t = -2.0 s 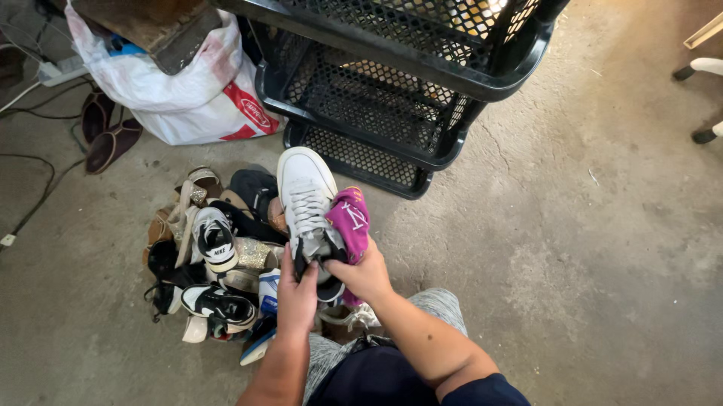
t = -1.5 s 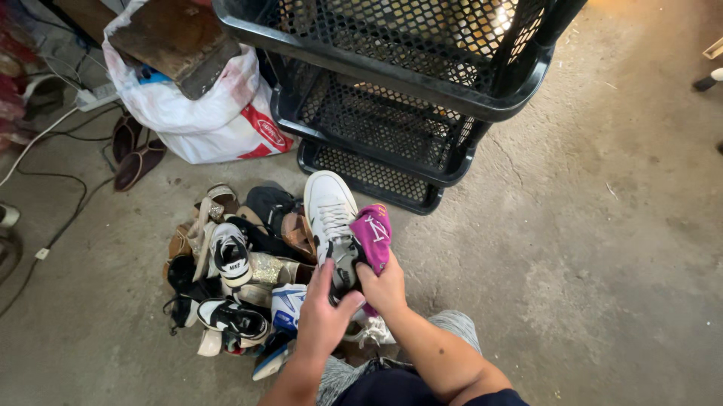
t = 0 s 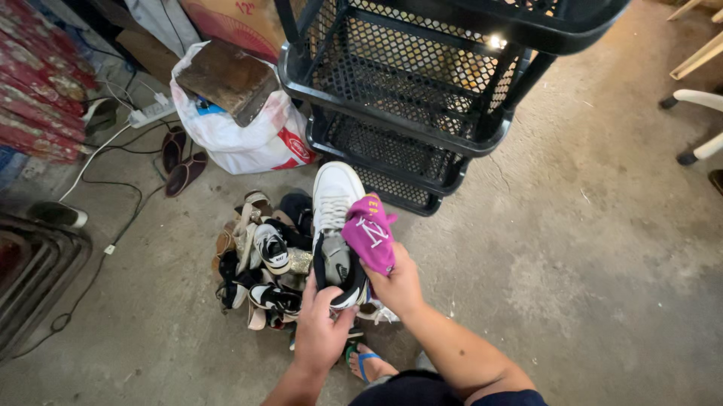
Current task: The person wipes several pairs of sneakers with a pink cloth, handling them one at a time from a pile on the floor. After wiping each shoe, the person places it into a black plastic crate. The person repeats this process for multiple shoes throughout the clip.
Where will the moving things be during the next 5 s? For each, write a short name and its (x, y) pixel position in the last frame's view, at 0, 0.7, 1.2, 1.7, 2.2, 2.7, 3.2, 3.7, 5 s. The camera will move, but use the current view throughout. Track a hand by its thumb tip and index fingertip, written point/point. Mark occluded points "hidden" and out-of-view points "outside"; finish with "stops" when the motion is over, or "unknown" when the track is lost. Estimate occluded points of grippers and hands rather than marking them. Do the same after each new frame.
white and black Nike sneaker: (337, 231) (360, 211) (393, 169) (490, 52) outside outside outside outside outside
pink cloth with lettering: (369, 232) (419, 217) (447, 181) (555, 107) (597, 95) (580, 97) (573, 95) (559, 76) (561, 64)
left hand: (353, 305)/(339, 289) (363, 309)/(343, 286) (387, 291)/(359, 271) (456, 218)/(432, 180) (476, 95)/(453, 59) (500, 21)/outside (510, 22)/outside (499, 28)/outside (482, 32)/outside
right hand: (364, 262)/(371, 246) (414, 241)/(423, 219) (438, 213)/(448, 178) (540, 139)/(560, 104) (593, 117)/(603, 96) (583, 116)/(595, 88) (577, 111)/(586, 84) (558, 91)/(565, 71) (559, 78)/(562, 59)

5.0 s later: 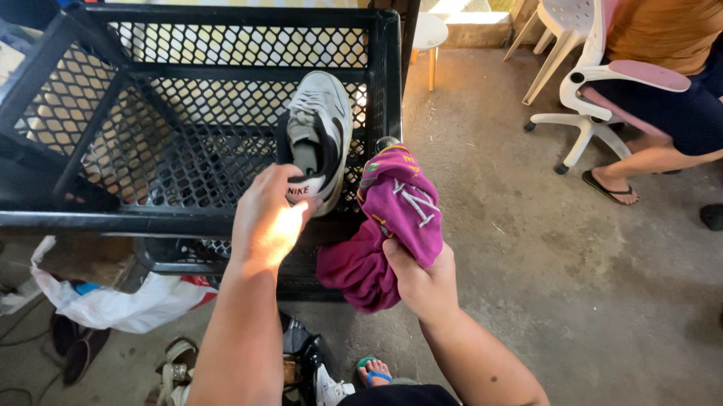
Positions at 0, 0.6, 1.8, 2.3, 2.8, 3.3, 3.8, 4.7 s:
white and black Nike sneaker: outside outside outside outside outside outside outside (203, 394)
pink cloth with lettering: (386, 228) (388, 231) outside outside outside (265, 393) (283, 379) (298, 378)
left hand: (314, 201)/(296, 175) (318, 203)/(304, 183) outside outside outside outside outside/(223, 405) outside
right hand: (389, 242)/(386, 223) (386, 255)/(385, 234) outside outside outside (274, 399)/(268, 384) (288, 384)/(285, 372) (304, 386)/(300, 373)

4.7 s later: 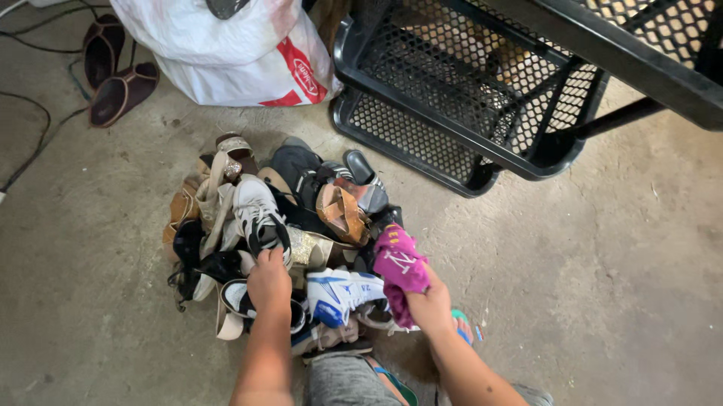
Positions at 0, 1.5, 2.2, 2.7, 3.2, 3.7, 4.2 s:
pink cloth with lettering: (400, 266) (560, 310) (625, 319) (668, 320) (635, 309) (607, 314) (591, 324)
left hand: (282, 266)/(279, 251) (500, 343)/(469, 295) (518, 330)/(512, 270) (524, 331)/(520, 268) (550, 346)/(551, 281) (556, 340)/(545, 299) (557, 348)/(551, 306)
right hand: (404, 280)/(404, 261) (532, 334)/(549, 312) (606, 333)/(635, 322) (638, 337)/(690, 328) (605, 337)/(653, 309) (576, 354)/(617, 320) (555, 358)/(595, 327)

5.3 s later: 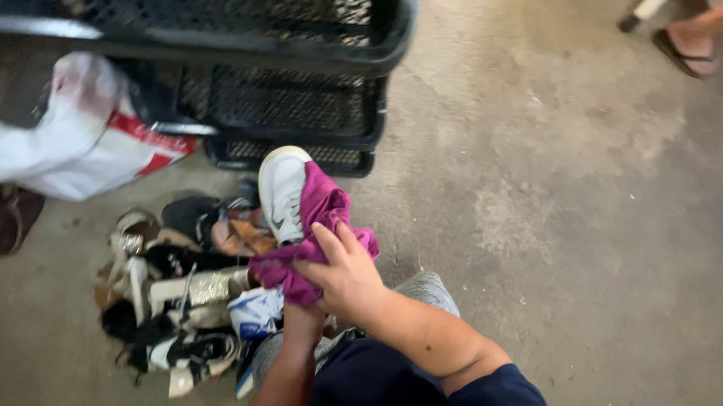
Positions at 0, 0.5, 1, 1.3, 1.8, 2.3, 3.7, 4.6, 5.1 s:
white and black Nike sneaker: (289, 214) (264, 241) (263, 255) (266, 261) (257, 279) (270, 287) (262, 289) (231, 271) (231, 259)
pink cloth with lettering: (312, 237) (296, 236) (272, 249) (252, 250) (248, 253) (226, 249) (238, 233) (267, 260) (283, 259)
left hand: (328, 281)/(312, 252) (299, 294)/(258, 271) (298, 309)/(259, 284) (301, 317)/(260, 288) (291, 328)/(248, 301) (299, 337)/(258, 313) (290, 342)/(250, 314) (278, 329)/(232, 299) (279, 318)/(231, 291)
right hand: (316, 293)/(297, 265) (307, 255)/(302, 235) (281, 270)/(280, 246) (272, 286)/(257, 252) (267, 271)/(258, 246) (247, 269)/(238, 235) (254, 259)/(240, 238) (282, 296)/(265, 264) (295, 288)/(287, 268)

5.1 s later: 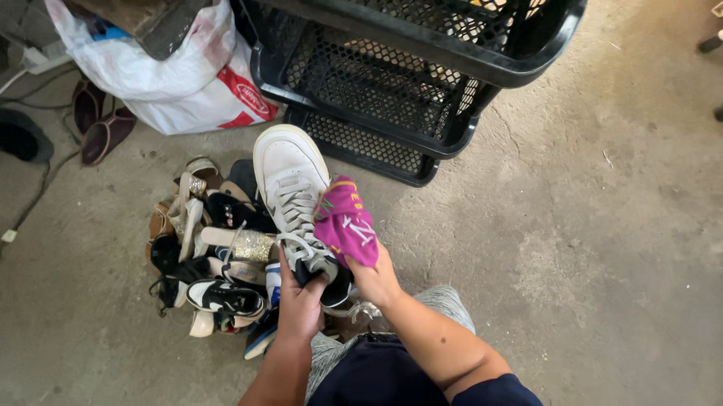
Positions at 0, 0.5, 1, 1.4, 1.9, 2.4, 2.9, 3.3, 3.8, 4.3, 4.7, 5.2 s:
white and black Nike sneaker: (298, 209) (313, 228) (318, 256) (325, 268) (336, 224) (301, 229) (280, 213) (259, 211) (292, 218) (324, 263) (326, 266) (309, 209)
pink cloth with lettering: (345, 223) (342, 197) (329, 200) (308, 213) (318, 229) (319, 210) (331, 232) (337, 234) (367, 205) (350, 224) (351, 215) (352, 216)
left hand: (325, 277)/(287, 239) (325, 284)/(299, 246) (329, 296)/(312, 262) (330, 298)/(310, 264) (333, 291)/(316, 273) (314, 281)/(297, 251) (306, 271)/(281, 243) (308, 260)/(272, 238) (294, 279)/(282, 266) (335, 258)/(327, 232) (305, 234)/(304, 222) (291, 219)/(295, 205)
right hand: (347, 253)/(345, 233) (342, 236)/(349, 203) (324, 271)/(308, 251) (301, 258)/(280, 238) (295, 287)/(284, 279) (333, 232)/(334, 200) (327, 266)/(329, 240) (317, 279)/(331, 233) (357, 242)/(361, 213) (341, 254)/(349, 225) (336, 246)/(348, 222) (326, 263)/(346, 213)

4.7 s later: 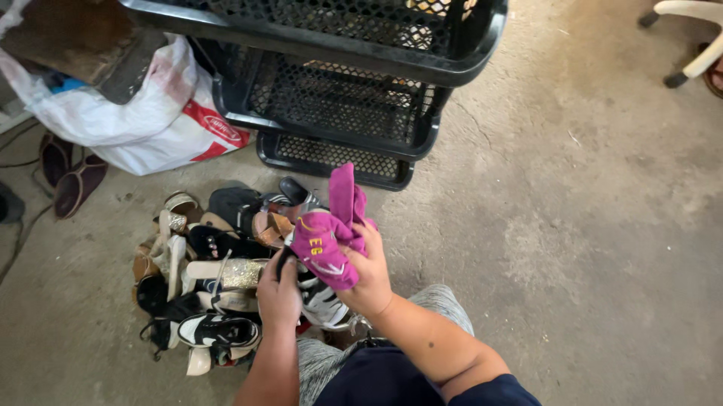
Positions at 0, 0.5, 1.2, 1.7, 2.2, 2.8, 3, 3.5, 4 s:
white and black Nike sneaker: (316, 288) (291, 233) (291, 248) (259, 260) (242, 266) (257, 269) (270, 276) (295, 276) (288, 255)
pink cloth with lettering: (331, 235) (333, 235) (328, 239) (330, 252) (300, 251) (303, 236) (311, 232) (309, 241) (327, 219)
left hand: (290, 259)/(288, 247) (274, 246)/(277, 231) (293, 257)/(283, 235) (230, 267)/(217, 251) (228, 290)/(213, 280) (263, 292)/(215, 286) (274, 292)/(241, 266) (268, 281)/(267, 267) (255, 287)/(248, 265)
right hand: (322, 267)/(330, 242) (314, 287)/(326, 233) (310, 293)/(320, 229) (321, 297)/(325, 253) (284, 304)/(291, 251) (293, 270)/(295, 237) (306, 266)/(294, 239) (301, 276)/(286, 258) (326, 255)/(333, 231)

